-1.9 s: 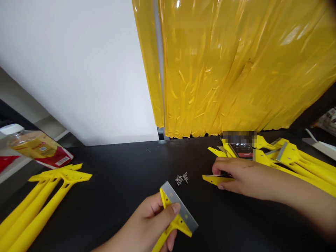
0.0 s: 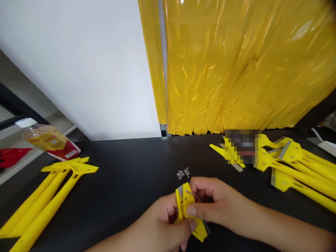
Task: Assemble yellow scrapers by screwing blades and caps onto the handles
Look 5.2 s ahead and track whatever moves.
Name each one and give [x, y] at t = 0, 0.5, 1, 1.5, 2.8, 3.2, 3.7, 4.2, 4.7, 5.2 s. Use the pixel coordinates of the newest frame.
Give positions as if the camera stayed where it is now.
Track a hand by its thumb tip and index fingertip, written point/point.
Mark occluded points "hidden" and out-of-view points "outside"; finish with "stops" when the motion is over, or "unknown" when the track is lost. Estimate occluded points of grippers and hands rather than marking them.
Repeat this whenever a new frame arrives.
yellow scraper handle with metal blade: [184, 218] [181, 215] [181, 216] [184, 217] [183, 184] [180, 200] [163, 178] [165, 178] [173, 189] [174, 191]
yellow plastic blade cap: [192, 213] [190, 207] [190, 208] [187, 212] [188, 177] [180, 191] [165, 170] [167, 172] [174, 181] [175, 184]
small screwdriver with dark red handle: [196, 197] [198, 188] [199, 189] hidden [213, 182] [210, 192] [204, 179] [200, 183] [212, 171] [212, 185]
left hand: [199, 224]/[197, 218] [198, 217]/[194, 213] [198, 212]/[195, 213] [195, 206]/[194, 214] [183, 189]/[171, 196] [183, 191]/[180, 217] [167, 169]/[168, 192] [169, 172]/[171, 193] [177, 180]/[175, 205] [178, 183]/[177, 210]
right hand: [185, 216]/[190, 208] [187, 201]/[192, 202] [189, 203]/[192, 202] [185, 204]/[194, 205] [198, 192]/[204, 200] [192, 207]/[204, 210] [203, 174]/[190, 171] [202, 179]/[196, 180] [196, 178]/[199, 185] [198, 181]/[198, 191]

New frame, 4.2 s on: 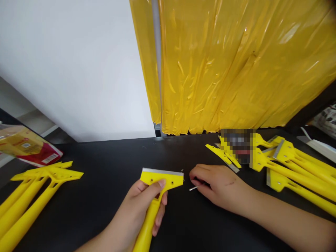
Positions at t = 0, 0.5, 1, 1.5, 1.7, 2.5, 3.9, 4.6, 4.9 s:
yellow scraper handle with metal blade: [160, 185] [168, 197] [170, 201] [171, 202] [169, 199] [171, 199] [155, 182] stops
yellow plastic blade cap: [162, 180] [170, 192] [171, 195] [173, 197] [171, 193] [173, 194] [157, 176] stops
small screwdriver with dark red handle: [197, 187] [210, 175] [212, 192] [211, 193] [212, 192] [209, 188] [213, 152] [212, 167] [213, 167]
small silver screw: [182, 170] [182, 170] [182, 170] [182, 170] [182, 170] [182, 170] [182, 170] [182, 170] [189, 170]
left hand: [164, 178]/[166, 202] [173, 187]/[171, 216] [174, 192]/[174, 222] [175, 191]/[174, 218] [176, 192]/[178, 216] [183, 194]/[187, 199] [160, 175]/[157, 194] stops
right hand: [199, 183]/[193, 184] [194, 183]/[197, 190] [196, 188]/[196, 199] [196, 188]/[195, 199] [195, 193]/[192, 197] [193, 198]/[191, 200] [212, 157]/[207, 155] [206, 164]/[206, 171] [207, 164]/[206, 171]

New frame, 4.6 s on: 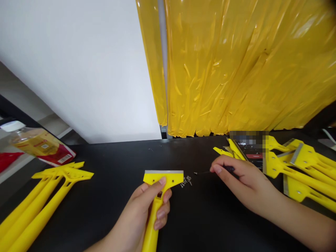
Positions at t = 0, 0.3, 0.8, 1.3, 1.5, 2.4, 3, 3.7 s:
yellow scraper handle with metal blade: [161, 185] [162, 185] [163, 185] [163, 186] [163, 188] [165, 189] [174, 200] [176, 201]
yellow plastic blade cap: [163, 179] [164, 179] [165, 179] [165, 180] [165, 182] [167, 183] [176, 192] [179, 195]
small screwdriver with dark red handle: [220, 171] [222, 171] [224, 174] [223, 174] [222, 174] [223, 175] [235, 196] [234, 198]
small silver screw: [195, 173] [197, 174] [202, 179] [201, 180] [200, 180] [201, 180] [190, 199] [189, 201]
left hand: [167, 178]/[166, 199] [167, 178]/[166, 197] [167, 178]/[167, 199] [169, 178]/[168, 200] [169, 180]/[168, 203] [171, 182]/[168, 202] [181, 190]/[175, 220] [182, 193]/[176, 224]
right hand: [214, 168]/[214, 175] [215, 168]/[215, 175] [219, 170]/[220, 180] [219, 168]/[220, 179] [220, 167]/[220, 179] [220, 169]/[221, 180] [247, 186]/[235, 203] [245, 197]/[229, 205]

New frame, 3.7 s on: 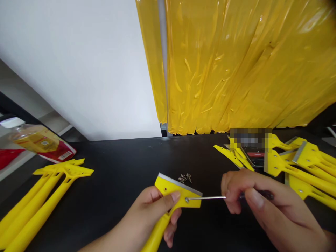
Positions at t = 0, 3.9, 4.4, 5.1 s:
yellow scraper handle with metal blade: [175, 199] [167, 192] [162, 184] [163, 185]
yellow plastic blade cap: [177, 193] [169, 187] [164, 179] [165, 181]
small screwdriver with dark red handle: [234, 197] [212, 195] [207, 196] [206, 196]
small silver screw: [187, 200] [179, 191] [174, 183] [174, 185]
left hand: [181, 190]/[175, 221] [178, 188]/[173, 215] [173, 180]/[168, 204] [170, 183]/[164, 208]
right hand: [245, 196]/[228, 203] [217, 203]/[227, 214] [211, 200]/[220, 215] [212, 199]/[219, 212]

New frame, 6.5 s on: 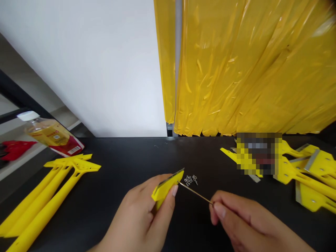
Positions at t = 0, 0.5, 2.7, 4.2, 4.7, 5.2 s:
yellow scraper handle with metal blade: [166, 189] [167, 197] [217, 237] [197, 207] [167, 168] [169, 169]
yellow plastic blade cap: [169, 185] [170, 193] [221, 231] [201, 202] [169, 162] [171, 164]
small screwdriver with dark red handle: [213, 204] hidden [241, 208] [236, 199] [224, 168] [230, 158]
small silver screw: [178, 182] hidden [237, 251] [214, 212] [178, 164] [181, 167]
left hand: [178, 193]/[189, 181] [180, 193]/[189, 188] [219, 235]/outside [189, 189]/[192, 201] [163, 163]/[165, 164] [164, 163]/[167, 168]

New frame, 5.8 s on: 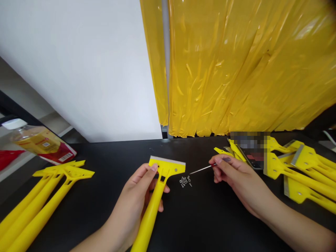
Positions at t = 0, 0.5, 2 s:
small screwdriver with dark red handle: [214, 165] [214, 166] [220, 167]
small silver screw: [188, 177] [188, 178] [197, 177]
right hand: [216, 156]/[210, 163] [215, 157]/[210, 164] [220, 159]/[217, 167]

